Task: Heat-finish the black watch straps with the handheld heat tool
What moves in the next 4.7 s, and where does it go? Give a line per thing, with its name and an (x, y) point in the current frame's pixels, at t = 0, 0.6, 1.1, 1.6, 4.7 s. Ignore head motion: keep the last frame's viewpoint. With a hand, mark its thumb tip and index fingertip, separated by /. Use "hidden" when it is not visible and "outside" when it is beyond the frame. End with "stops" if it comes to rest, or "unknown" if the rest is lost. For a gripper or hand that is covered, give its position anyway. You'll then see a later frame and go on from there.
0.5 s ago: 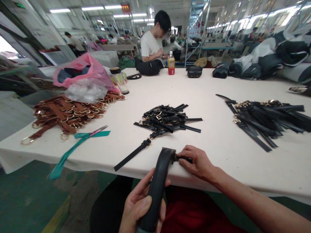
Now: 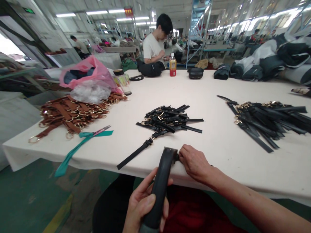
black handheld heat tool: (160, 184) (168, 185) (171, 180) (174, 176) (160, 181)
black strap with gold buckle: (181, 157) (187, 159) stops
left hand: (154, 193)/(158, 169) (160, 204)/(162, 176) unknown
right hand: (182, 157)/(181, 159) (186, 160)/(185, 159) (186, 162)/(186, 158) (186, 162)/(189, 159) (185, 162)/(182, 160)

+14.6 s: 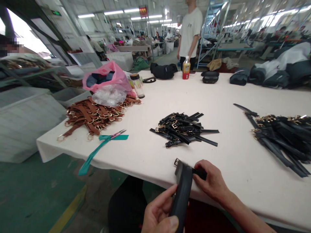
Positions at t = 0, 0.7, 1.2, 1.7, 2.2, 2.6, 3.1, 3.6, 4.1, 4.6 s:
black handheld heat tool: (182, 194) (171, 196) (169, 187) (156, 193) (161, 193) (165, 193) (159, 196) (162, 198) (164, 194) (166, 193)
black strap with gold buckle: (198, 172) (198, 172) (196, 172) (190, 167) (194, 175) stops
left hand: (175, 216)/(178, 185) (162, 210)/(168, 181) (166, 190)/(169, 169) (146, 207)/(153, 180) unknown
right hand: (196, 175)/(196, 173) (196, 175)/(193, 170) (194, 174)/(192, 170) (195, 169)/(190, 170) (191, 177)/(190, 176) (186, 173)/(184, 175) (183, 164)/(184, 168) (184, 161)/(185, 165) (192, 177)/(188, 171) (191, 176)/(189, 174)

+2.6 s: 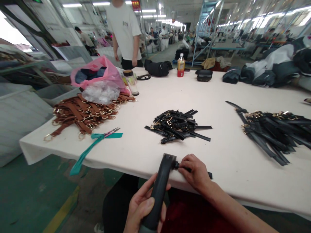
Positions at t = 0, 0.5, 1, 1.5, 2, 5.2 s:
black handheld heat tool: (160, 187) (154, 189) (157, 192) (159, 187) (160, 186) (176, 186)
left hand: (154, 197)/(157, 175) (146, 199)/(152, 177) (149, 203)/(155, 181) (152, 197)/(156, 176) (153, 198)/(156, 177) (173, 199)/(172, 174)
right hand: (180, 168)/(179, 169) (178, 160)/(179, 163) (178, 157)/(179, 160) (186, 171)/(182, 166) (185, 170)/(183, 168) (191, 174)/(190, 166)

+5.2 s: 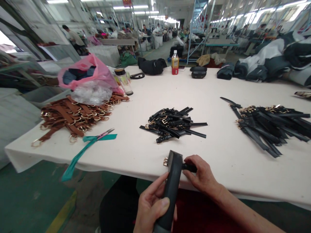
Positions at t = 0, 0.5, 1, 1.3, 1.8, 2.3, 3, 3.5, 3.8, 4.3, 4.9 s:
black handheld heat tool: (171, 185) (139, 191) (141, 193) (143, 194) (142, 195) (139, 199) (134, 197) (134, 196) (136, 193) (136, 186) (128, 189)
black strap with gold buckle: (189, 168) (183, 169) (184, 167) (186, 167) (186, 166) (184, 164) (178, 162) (171, 165) (172, 165) (168, 164) (173, 163)
left hand: (167, 199)/(167, 174) (128, 216)/(135, 184) unknown
right hand: (187, 172)/(186, 164) (180, 172)/(176, 166) (183, 169)/(180, 163) (185, 170)/(181, 164) (169, 151)/(171, 156) (166, 151)/(166, 153) (163, 148)/(163, 151) (161, 153)/(161, 156) (162, 154)/(162, 157) (164, 157)/(162, 153) (170, 165)/(167, 161)

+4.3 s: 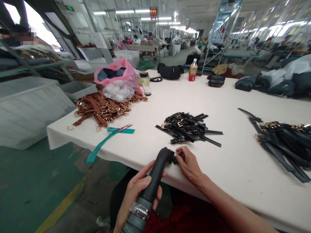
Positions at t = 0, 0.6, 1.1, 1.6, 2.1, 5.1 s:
black handheld heat tool: (155, 177) (149, 178) (154, 178) (155, 178) (155, 178) (162, 183)
black strap with gold buckle: (182, 165) (186, 164) (188, 166) (188, 165) (187, 164) (254, 139)
black strap with gold buckle: (184, 139) (184, 139) (184, 139) (184, 139) (184, 139) (189, 167)
left hand: (151, 176)/(156, 162) (142, 181)/(149, 165) (149, 180)/(155, 164) (149, 182)/(155, 165) (150, 182)/(155, 166) (153, 195)/(159, 175)
right hand: (179, 157)/(177, 154) (183, 166)/(181, 162) (186, 170)/(185, 160) (187, 168)/(188, 167) (183, 165)/(183, 164) (188, 168)/(182, 163)

